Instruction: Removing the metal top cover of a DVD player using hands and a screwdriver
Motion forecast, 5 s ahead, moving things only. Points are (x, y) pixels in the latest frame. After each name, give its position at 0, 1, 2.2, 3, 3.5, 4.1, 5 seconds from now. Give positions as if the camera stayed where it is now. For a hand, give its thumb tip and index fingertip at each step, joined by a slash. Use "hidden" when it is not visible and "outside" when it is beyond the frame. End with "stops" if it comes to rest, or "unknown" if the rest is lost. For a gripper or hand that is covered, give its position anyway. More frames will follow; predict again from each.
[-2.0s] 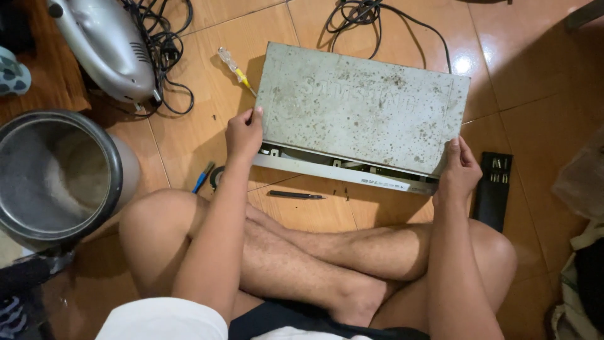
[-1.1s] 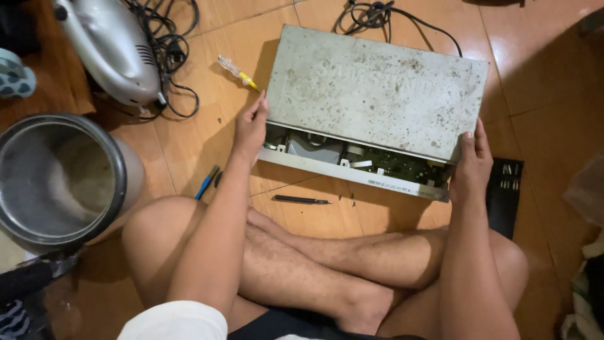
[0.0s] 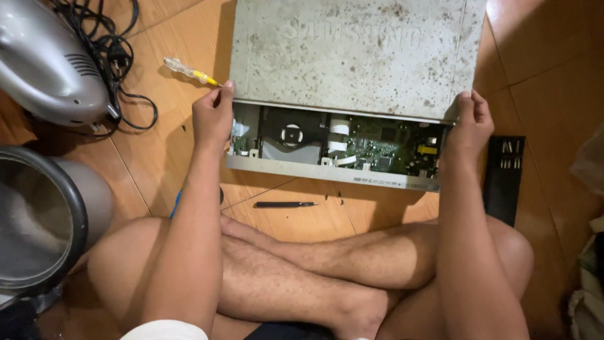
gray metal Samsung top cover: (354, 52) (358, 51) (343, 57) (339, 54) (340, 52) (348, 30) (355, 30)
yellow screwdriver with clear handle: (199, 76) (185, 81) (188, 95) stops
left hand: (228, 87)/(236, 100) (214, 103)/(221, 91) (243, 98)/(227, 78) (242, 102)/(227, 79) (239, 105)/(226, 83) (230, 78)/(220, 60) (234, 61)/(221, 45)
right hand: (465, 97)/(464, 90) (466, 92)/(471, 83) (446, 85)/(453, 70) (443, 88)/(450, 76) (447, 92)/(453, 83) (434, 103)/(465, 75) (442, 99)/(469, 77)

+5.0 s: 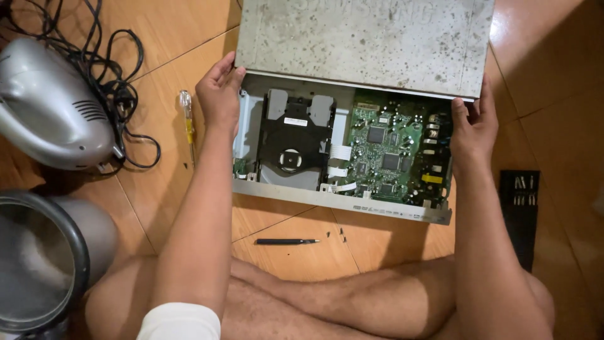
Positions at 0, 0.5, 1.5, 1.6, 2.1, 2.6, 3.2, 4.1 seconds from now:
gray metal Samsung top cover: (363, 33) (362, 15) (360, 17) (362, 12) (392, 2) (327, 66) outside (163, 14)
DVD player chassis with circuit board: (342, 148) (342, 148) (342, 148) (342, 148) (342, 148) (342, 148) (342, 148) (359, 146)
left hand: (242, 68)/(229, 53) (240, 79)/(231, 68) (239, 33)/(240, 25) (235, 30)/(234, 15) (255, 5)/outside (54, 133)/(50, 82) outside (163, 96)/(170, 108)
right hand: (459, 101)/(488, 78) (463, 92)/(474, 76) (471, 64)/(476, 48) (474, 66)/(481, 50) (532, 50)/(522, 42) (534, 114)/(559, 74) (587, 196)/(558, 164) (356, 222)/(356, 203)

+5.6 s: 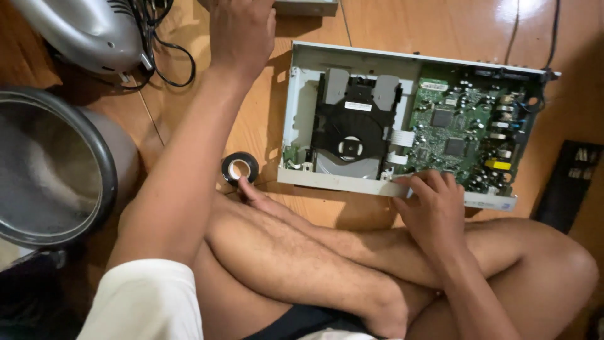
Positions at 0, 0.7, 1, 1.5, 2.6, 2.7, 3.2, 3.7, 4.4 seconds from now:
DVD player chassis with circuit board: (408, 127) (393, 118) (392, 116) (419, 134) (417, 144) (417, 145) (411, 144) (409, 145) (403, 144)
right hand: (397, 200)/(398, 179) (390, 220)/(395, 194) (396, 207)/(394, 187) (394, 182)/(393, 172) (397, 190)/(401, 186) (397, 189)/(401, 186) (402, 139)/(405, 127) (390, 102)/(387, 92) (396, 94)/(392, 84)

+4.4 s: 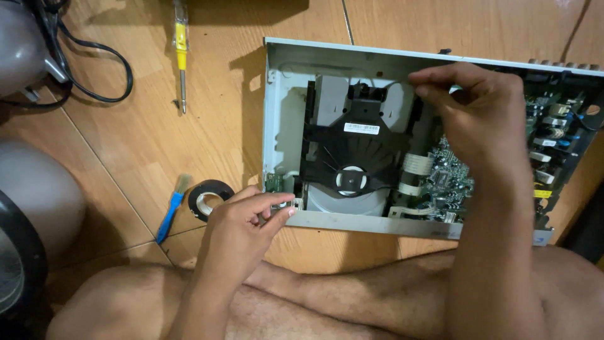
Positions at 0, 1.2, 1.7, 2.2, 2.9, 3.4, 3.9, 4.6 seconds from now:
DVD player chassis with circuit board: (415, 144) (431, 154) (428, 170) (416, 172) (404, 151) (400, 144) (390, 142) (390, 142)
left hand: (291, 213)/(292, 198) (285, 216)/(291, 202) (280, 224)/(287, 194) (275, 223)/(279, 206) (274, 220)/(273, 202) (279, 232)/(271, 210) stops
right hand: (420, 91)/(416, 77) (383, 149)/(389, 92) (413, 289)/(417, 254) (425, 247)/(437, 219) (568, 143)/(572, 135) (574, 120)/(569, 118) (581, 122)/(571, 128) (554, 119)/(562, 115)

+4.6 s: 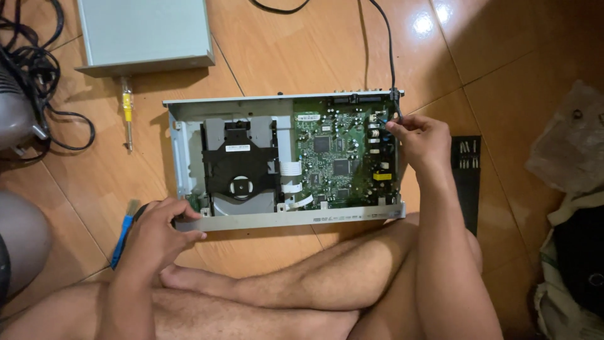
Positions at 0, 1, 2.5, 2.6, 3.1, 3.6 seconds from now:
black power cord: (390, 40) (392, 47) (443, 69) (434, 70) (426, 67) (414, 61)
left hand: (204, 239)/(196, 223) (202, 241)/(198, 226) (197, 244)/(194, 227) (197, 244)/(195, 227) (209, 226)/(204, 202) (215, 227)/(211, 203)
right hand: (391, 128)/(397, 125) (394, 114)/(396, 112) (420, 111)/(438, 103) (414, 114)/(448, 103) (377, 126)/(388, 129) (382, 128)/(394, 132)

